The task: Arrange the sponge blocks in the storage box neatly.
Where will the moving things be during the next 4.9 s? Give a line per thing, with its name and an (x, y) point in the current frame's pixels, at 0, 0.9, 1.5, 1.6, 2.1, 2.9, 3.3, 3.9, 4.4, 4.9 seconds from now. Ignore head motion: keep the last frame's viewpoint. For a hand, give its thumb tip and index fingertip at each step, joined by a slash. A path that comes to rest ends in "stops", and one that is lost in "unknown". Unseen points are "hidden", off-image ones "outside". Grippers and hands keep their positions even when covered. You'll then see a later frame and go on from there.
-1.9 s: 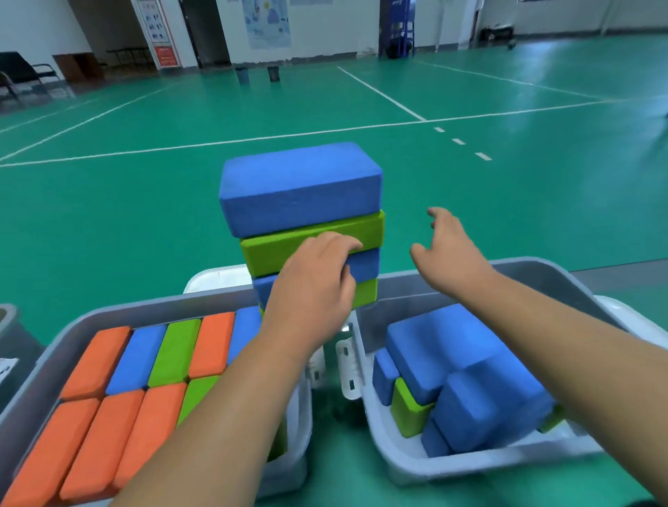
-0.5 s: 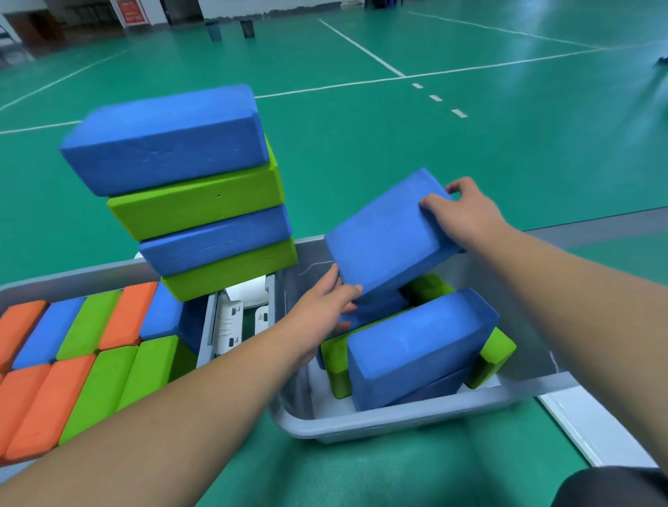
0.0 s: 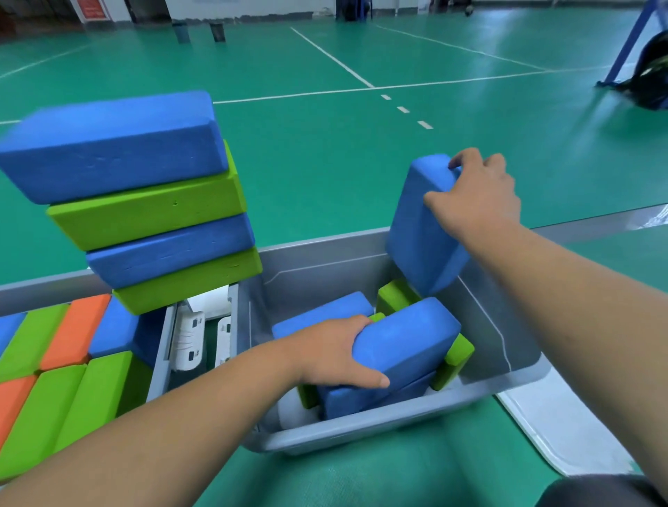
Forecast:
blue sponge block: (426, 225) (442, 265) (476, 235) stops
blue sponge block: (395, 351) (336, 315) (382, 246) (397, 254) (398, 249) (403, 273) (411, 289) (436, 248) stops
blue sponge block: (322, 316) (322, 316) (322, 316) (329, 326) (333, 321) (333, 320) (327, 306) (325, 304) (325, 297) (325, 297)
green sponge block: (311, 393) (311, 393) (311, 393) (311, 393) (311, 393) (311, 393) (311, 393) (311, 393) (348, 346) (346, 341)
left hand: (387, 382)/(378, 339) (332, 290)/(308, 308) (326, 275)/(317, 286) (309, 314)/(292, 305) (287, 336)/(288, 324) (279, 343)/(285, 323) (321, 309)/(309, 286) (292, 328)/(288, 294) (301, 400)/(295, 366) (350, 332)/(326, 307)
right hand: (434, 199)/(453, 171) (435, 233)/(456, 213) (378, 226)/(420, 184) (381, 239)/(422, 193) (392, 240)/(425, 206) (388, 246)/(403, 217) (399, 243)/(395, 231) (376, 281)/(376, 280) (378, 291)/(379, 294) (380, 279)/(389, 283)

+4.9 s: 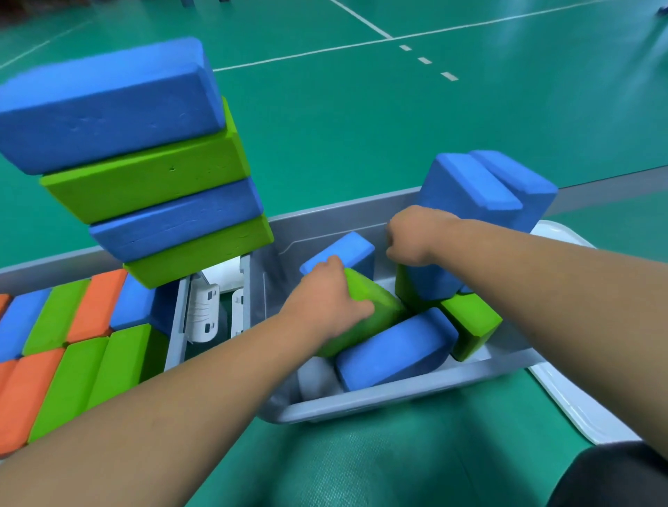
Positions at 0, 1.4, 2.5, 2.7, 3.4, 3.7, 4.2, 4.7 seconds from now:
blue sponge block: (341, 259) (310, 277) (282, 304) (284, 302) (287, 299) (287, 299) (286, 296) (277, 274)
green sponge block: (363, 312) (373, 313) (373, 313) (373, 313) (373, 312) (373, 310) (369, 271) (338, 307)
left hand: (367, 303)/(340, 277) (324, 289)/(295, 261) (252, 325)/(234, 331) (251, 324)/(234, 335) (252, 315)/(252, 310) (252, 311)/(255, 311) (268, 311)/(289, 297) (266, 323)/(291, 295)
right hand: (399, 246)/(408, 250) (337, 261)/(356, 270) (268, 271)/(295, 276) (277, 269)/(296, 276) (342, 334)/(331, 278) (358, 321)/(351, 287) (303, 251)/(335, 220) (278, 247)/(341, 256)

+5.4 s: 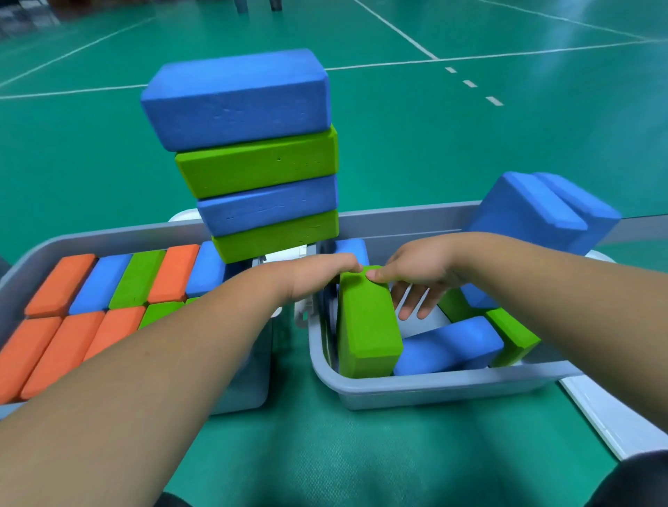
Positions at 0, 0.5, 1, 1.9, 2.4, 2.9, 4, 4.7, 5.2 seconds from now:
blue sponge block: (520, 225) (520, 225) (520, 225) (520, 225) (520, 225) (520, 225) (520, 225) (481, 257) (487, 256)
green sponge block: (368, 322) (365, 333) (369, 339) stops
blue sponge block: (449, 348) (449, 348) (449, 348) (424, 360) (415, 309) (388, 290) (380, 278) (412, 263) (412, 263)
left hand: (358, 274)/(361, 286) (358, 304)/(356, 270) (362, 312)/(357, 275) (354, 310)/(348, 271) (358, 309)/(348, 273) (356, 309)/(346, 272) (359, 311)/(350, 274) (383, 306)/(384, 280) (396, 315)/(409, 279)
right hand: (368, 274)/(383, 298) (358, 291)/(380, 293) (361, 300)/(372, 269) (419, 374)/(386, 329) (415, 286)/(444, 284) (379, 286)/(402, 287) (382, 267)/(396, 268) (462, 231)/(459, 201) (458, 224)/(476, 186)

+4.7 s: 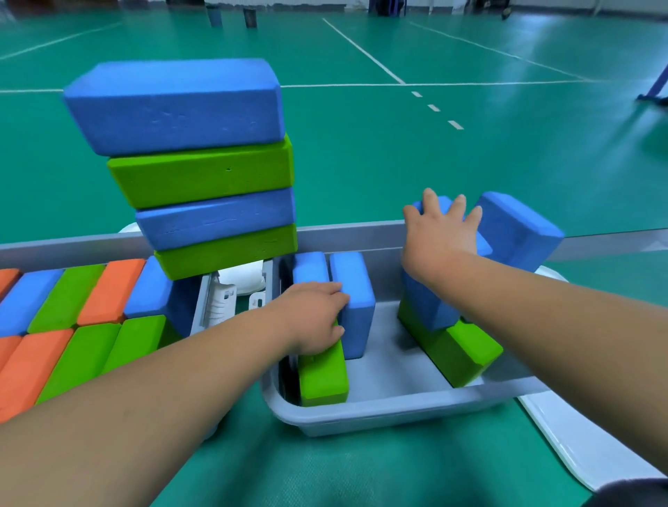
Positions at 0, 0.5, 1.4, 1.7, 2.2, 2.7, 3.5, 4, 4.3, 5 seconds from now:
blue sponge block: (517, 235) (517, 235) (517, 235) (517, 235) (517, 235) (478, 261) (411, 295) (416, 352) stops
blue sponge block: (438, 274) (443, 273) (376, 351) (371, 355) stops
left hand: (342, 325)/(344, 298) (356, 334)/(370, 296) (324, 311)/(360, 295) (359, 322)/(357, 290) (363, 342)/(349, 308) (363, 343)/(349, 308) (364, 342)/(349, 304) (366, 342)/(353, 301) stops
right hand: (421, 247)/(418, 218) (416, 240)/(434, 203) (372, 324)/(377, 304) (373, 330)/(390, 318) (376, 329)/(381, 316) (491, 237)/(511, 216) (393, 256)/(403, 220) (393, 332)/(406, 312) (397, 285)/(403, 285) (431, 320)/(412, 271)

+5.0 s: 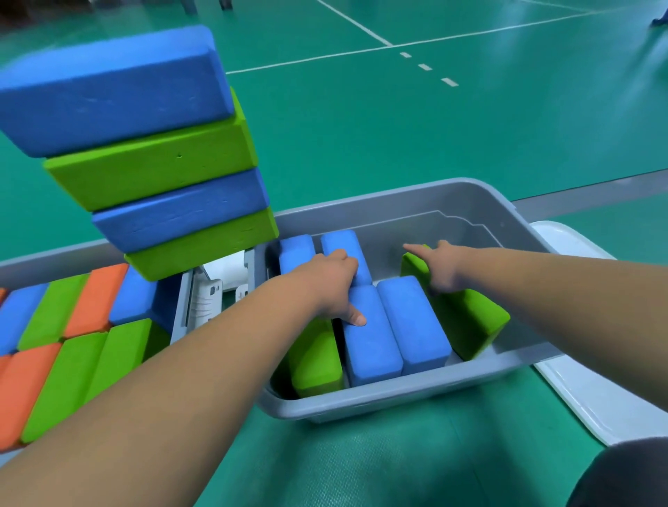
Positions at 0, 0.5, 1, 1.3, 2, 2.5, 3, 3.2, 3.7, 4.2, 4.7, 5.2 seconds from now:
green sponge block: (459, 308) (450, 306) (451, 304) (456, 303) (412, 225) (374, 239) (376, 252) stops
blue sponge block: (115, 91) (115, 91) (115, 91) (115, 91) (115, 91) (115, 91) (115, 91) (115, 91) (112, 87) (115, 78) (242, 42) (435, 139)
left hand: (360, 322)/(344, 283) (357, 324)/(342, 284) (355, 324)/(340, 284) (358, 324)/(343, 285) (360, 313)/(387, 279) (356, 313)/(382, 287) (353, 313)/(369, 278) (337, 272)/(341, 252) (185, 74)/(185, 37) (146, 120)/(117, 33) (268, 99)/(263, 8) (388, 199)/(419, 135)
right hand: (430, 292)/(406, 243) (442, 299)/(412, 246) (416, 293)/(417, 253) (419, 283)/(406, 243) (416, 206)/(425, 158) (368, 242)/(381, 223) (393, 256)/(386, 256) (369, 228)/(378, 242) (246, 65)/(249, 87) (189, 28)/(206, 85) (338, 4)/(348, 37) (517, 105)/(533, 122)

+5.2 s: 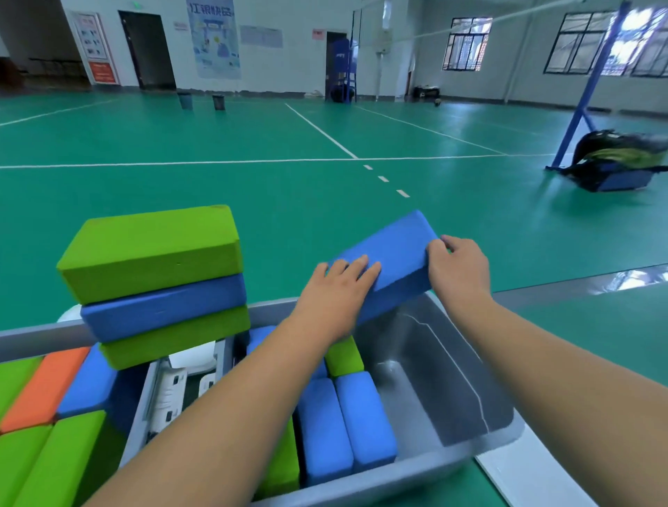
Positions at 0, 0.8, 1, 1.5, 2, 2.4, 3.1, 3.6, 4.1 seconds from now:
blue sponge block: (384, 267) (401, 393) (400, 398) (406, 412) stops
green sponge block: (155, 252) (155, 252) (155, 252) (155, 252) (155, 252) (154, 251) (274, 238) (393, 272) (393, 305)
left hand: (349, 306)/(374, 260) (347, 399)/(334, 342) (345, 398)/(333, 342) (343, 397)/(328, 351) (271, 290)/(267, 291) (201, 292)/(180, 229) (301, 280)/(300, 219) (348, 359)/(324, 320) (350, 389)/(325, 333)
right hand: (438, 251)/(449, 264) (394, 391)/(401, 364) (394, 415)/(399, 374) (407, 396)/(401, 385) (324, 312)/(324, 321) (265, 277)/(261, 281) (343, 224)/(338, 232) (424, 256)/(429, 271) (412, 266)/(416, 250)

